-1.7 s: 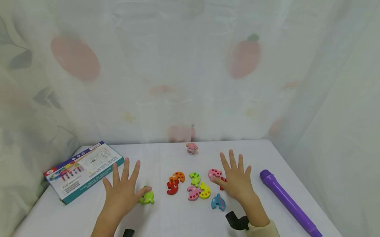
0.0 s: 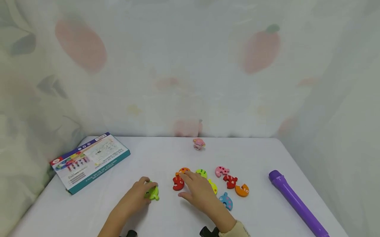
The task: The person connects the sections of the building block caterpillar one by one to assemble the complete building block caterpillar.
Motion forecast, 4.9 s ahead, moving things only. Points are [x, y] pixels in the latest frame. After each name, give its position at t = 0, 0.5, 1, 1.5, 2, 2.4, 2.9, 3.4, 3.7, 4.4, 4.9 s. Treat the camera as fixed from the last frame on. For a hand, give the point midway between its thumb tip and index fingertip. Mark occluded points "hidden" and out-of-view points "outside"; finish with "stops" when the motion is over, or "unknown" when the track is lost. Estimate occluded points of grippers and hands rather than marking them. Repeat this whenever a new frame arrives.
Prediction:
green caterpillar head block: [153, 193] [153, 201] stops
red number 2 block: [178, 183] [177, 183] [176, 185] [171, 199] [165, 202] stops
left hand: [150, 195] [149, 205] stops
right hand: [175, 186] [173, 186] [170, 188] [163, 201] [157, 203] [154, 202] [155, 203] [156, 203] [155, 203] [158, 196] [177, 177]

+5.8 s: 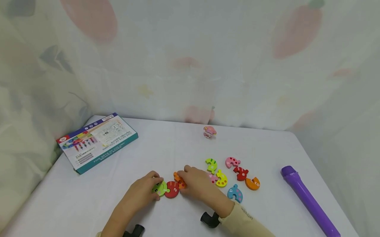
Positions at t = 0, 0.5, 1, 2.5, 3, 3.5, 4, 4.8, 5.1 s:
pink spotted block: [213, 178] [213, 178] [207, 179] [170, 174] [171, 174] [174, 173] stops
green striped block: [211, 165] [211, 165] [211, 165] [211, 165] [211, 165] [211, 165] [211, 163] [171, 164] [167, 166]
right hand: [174, 184] [173, 186] [197, 182] [166, 176] [167, 179] [182, 170] [205, 167] [167, 166] [164, 168]

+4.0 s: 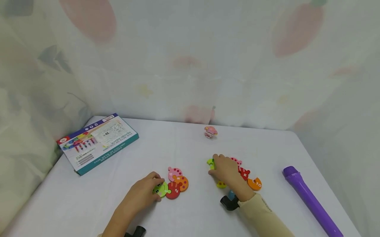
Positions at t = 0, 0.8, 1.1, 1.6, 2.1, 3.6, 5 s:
green striped block: [212, 164] [172, 165] [168, 167] [167, 167] [167, 168] [170, 166] [170, 166]
blue block: [232, 195] [232, 195] [232, 195] hidden hidden [239, 194] [179, 160]
right hand: [206, 167] [168, 167] [165, 169] [163, 170] [163, 170] [232, 197] [173, 162]

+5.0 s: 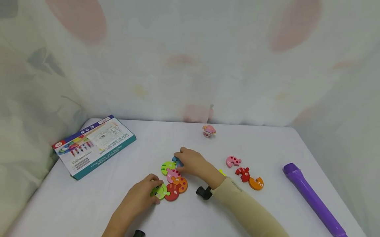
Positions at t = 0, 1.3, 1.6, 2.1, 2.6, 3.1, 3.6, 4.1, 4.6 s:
yellow spotted block: [223, 173] [222, 179] [220, 177] [197, 162] [182, 155] [184, 157] stops
right hand: [171, 164] [215, 176] [213, 180] [191, 165] [177, 158] [181, 158] [223, 157] [234, 168] [233, 175]

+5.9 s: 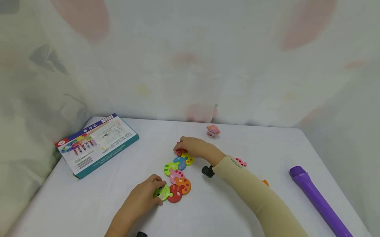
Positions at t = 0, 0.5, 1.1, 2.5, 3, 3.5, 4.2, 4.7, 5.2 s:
pink spotted block: [240, 161] [240, 161] [240, 161] [182, 143] [177, 143] stops
orange number 10 tail block: [265, 183] [265, 183] [265, 183] [265, 183] [265, 183] [265, 183] [263, 184] [261, 185] [251, 184]
right hand: [175, 154] [176, 153] [222, 155] [179, 144] [175, 144] [176, 145] [201, 154] [253, 185] [243, 183]

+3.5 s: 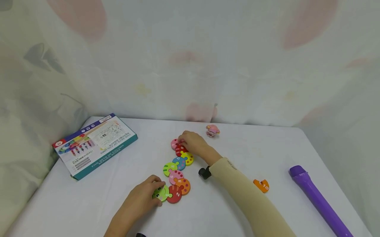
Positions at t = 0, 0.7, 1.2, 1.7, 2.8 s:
orange number 10 tail block: [261, 186] [262, 186] [262, 186] [251, 184] [186, 140]
right hand: [175, 145] [201, 154] [253, 185] [243, 184] [180, 142]

